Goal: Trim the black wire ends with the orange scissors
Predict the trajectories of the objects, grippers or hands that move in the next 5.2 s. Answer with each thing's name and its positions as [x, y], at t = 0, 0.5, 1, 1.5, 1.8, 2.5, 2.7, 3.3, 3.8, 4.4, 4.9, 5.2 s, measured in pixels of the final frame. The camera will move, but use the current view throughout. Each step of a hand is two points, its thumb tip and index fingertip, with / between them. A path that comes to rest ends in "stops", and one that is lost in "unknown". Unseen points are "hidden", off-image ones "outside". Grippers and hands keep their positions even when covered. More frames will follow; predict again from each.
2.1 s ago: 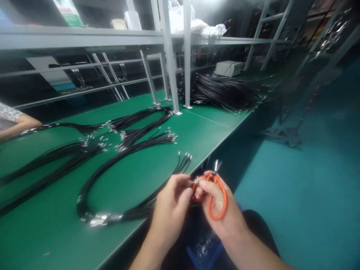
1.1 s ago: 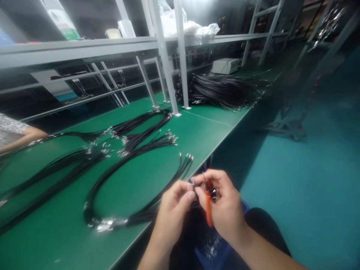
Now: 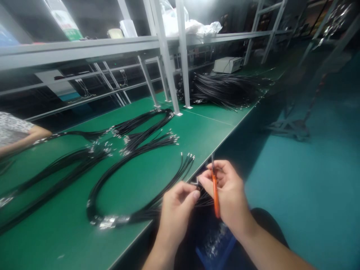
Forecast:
orange-handled scissors: [215, 189] [221, 220] [215, 219] [216, 219] [221, 219] [220, 221] [220, 222] [214, 193] [219, 191] [216, 197] [225, 207] [223, 204]
black wire: [197, 185] [192, 183] [195, 188] [197, 187] [197, 187] [199, 187] [199, 187] [201, 190] [202, 189] [204, 189] [196, 189] [196, 191]
left hand: [200, 191]/[199, 197] [192, 187]/[193, 188] [196, 191]/[197, 192] [198, 192]/[199, 193] [197, 191]/[199, 192] [198, 190]/[199, 193] [198, 190]/[200, 191] [202, 194]/[203, 198] [201, 192]/[199, 197] [201, 192]/[202, 197] [195, 190]/[195, 195] [196, 193]/[194, 198]
right hand: [199, 175]/[208, 169] [201, 217]/[204, 201] [192, 209]/[202, 205] [194, 209]/[204, 208] [200, 213]/[209, 212] [198, 211]/[207, 210] [201, 216]/[211, 212] [202, 187]/[210, 178] [206, 185]/[215, 176] [206, 189]/[213, 181] [216, 212]/[212, 207] [215, 207]/[210, 207]

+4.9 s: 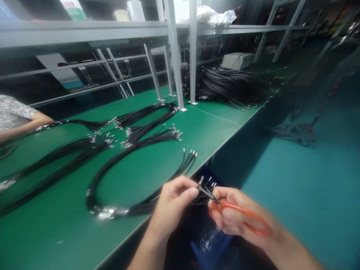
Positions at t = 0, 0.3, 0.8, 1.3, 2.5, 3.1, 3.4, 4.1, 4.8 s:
orange-handled scissors: [231, 208] [228, 205] [231, 210] [243, 195] [233, 189] [232, 189] [226, 192] [221, 192] [220, 190]
black wire: [200, 187] [199, 189] [199, 189] [218, 205] hidden hidden hidden hidden hidden
black wire: hidden hidden hidden hidden [211, 192] [210, 194] [207, 187] [201, 186] [201, 185]
left hand: [199, 189]/[198, 193] [199, 192]/[197, 196] [197, 192]/[196, 195] [209, 204]/[214, 203] [210, 195]/[211, 200] [210, 198]/[209, 201] [210, 193]/[207, 190] [202, 184]/[201, 187] [200, 183]/[198, 186]
right hand: [221, 213]/[215, 207] [220, 208]/[213, 207] [214, 216]/[215, 208] [227, 193]/[224, 188] [216, 181]/[224, 171] [216, 180]/[223, 173] [210, 183]/[216, 176] [207, 186]/[211, 183] [205, 185]/[208, 181]

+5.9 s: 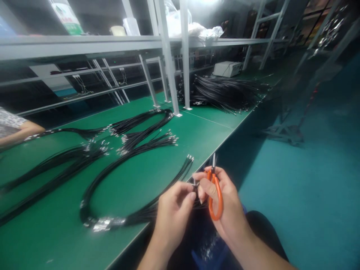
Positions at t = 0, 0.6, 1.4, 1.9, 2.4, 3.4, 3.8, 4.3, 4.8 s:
orange-handled scissors: [214, 187] [209, 197] [206, 198] [210, 198] [212, 227] [217, 226] [218, 225] [221, 225] [223, 220]
left hand: [195, 194]/[196, 197] [194, 193]/[193, 197] [194, 194]/[193, 198] [191, 194]/[190, 196] [188, 194]/[189, 194] [191, 193]/[193, 192] [193, 194]/[195, 195] [194, 193]/[198, 189] [195, 193]/[198, 194]
right hand: [199, 178]/[206, 172] [198, 185]/[205, 174] [197, 193]/[200, 181] [204, 198]/[204, 188] [192, 225]/[197, 217] [198, 228]/[202, 218] [197, 220]/[203, 214] [204, 226]/[207, 216] [201, 218]/[206, 212]

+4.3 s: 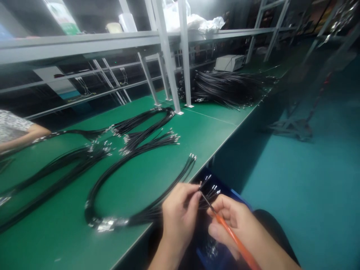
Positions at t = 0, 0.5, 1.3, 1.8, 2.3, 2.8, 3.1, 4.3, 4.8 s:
orange-handled scissors: [226, 228] [228, 223] [232, 205] [224, 200] [229, 213] [228, 216] [237, 205] [232, 188] [228, 191]
black wire: [200, 187] [201, 188] [203, 191] [204, 190] [199, 189] [200, 188] [218, 203] hidden hidden
left hand: [197, 194]/[201, 190] [198, 194]/[201, 195] [199, 193]/[201, 197] [201, 193]/[203, 198] [196, 193]/[197, 198] [196, 191]/[197, 197] [215, 210]/[218, 212] [213, 193]/[216, 197] [210, 197]/[210, 202]
right hand: [208, 229]/[211, 218] [204, 220]/[210, 213] [210, 197]/[220, 187] [208, 193]/[218, 180] [214, 215]/[208, 207] [209, 219]/[213, 211] [214, 202]/[218, 190] [218, 181]/[225, 172] [215, 186]/[219, 177]

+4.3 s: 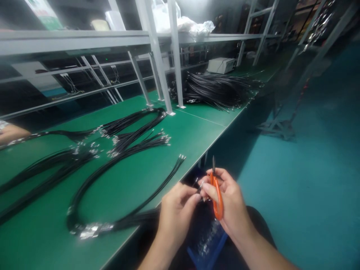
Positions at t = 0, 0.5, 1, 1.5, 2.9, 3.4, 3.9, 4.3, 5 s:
orange-handled scissors: [215, 189] [211, 192] [202, 203] [201, 199] [194, 189] [193, 199] [201, 229] [201, 226] [208, 226]
black wire: [200, 192] [195, 195] [188, 200] [184, 196] [179, 192] [179, 191] [177, 190] [182, 194] [182, 191]
left hand: [198, 194]/[201, 198] [195, 199]/[196, 203] [189, 203]/[188, 206] [180, 191]/[183, 192] [181, 196]/[181, 197] [181, 196]/[180, 198] [177, 194]/[175, 194] [182, 198]/[181, 198] [182, 195]/[181, 195]
right hand: [202, 183]/[210, 174] [199, 188]/[204, 179] [188, 199]/[195, 185] [188, 192]/[191, 188] [180, 184]/[189, 176] [182, 190]/[187, 178] [187, 230]/[190, 210] [179, 218]/[186, 214] [186, 225]/[192, 219]

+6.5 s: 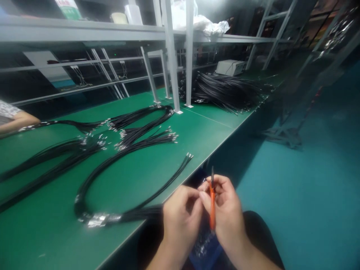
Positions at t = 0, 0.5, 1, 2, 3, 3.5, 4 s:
orange-handled scissors: [213, 200] [226, 192] [230, 213] [229, 201] [229, 191] [229, 193] [225, 196]
black wire: [199, 192] [207, 193] [202, 191] [211, 204] hidden hidden hidden
black wire: hidden hidden hidden hidden [188, 176] [211, 190] [207, 192]
left hand: [200, 197]/[202, 202] [204, 198]/[207, 200] [200, 194]/[201, 200] [206, 206]/[209, 208] [184, 182]/[187, 180] [208, 193]/[208, 196] [205, 195]/[205, 202]
right hand: [201, 189]/[209, 180] [212, 182]/[220, 175] [225, 220]/[211, 210] [212, 196]/[216, 186] [216, 183]/[220, 177] [214, 187]/[223, 175] [211, 186]/[218, 177]

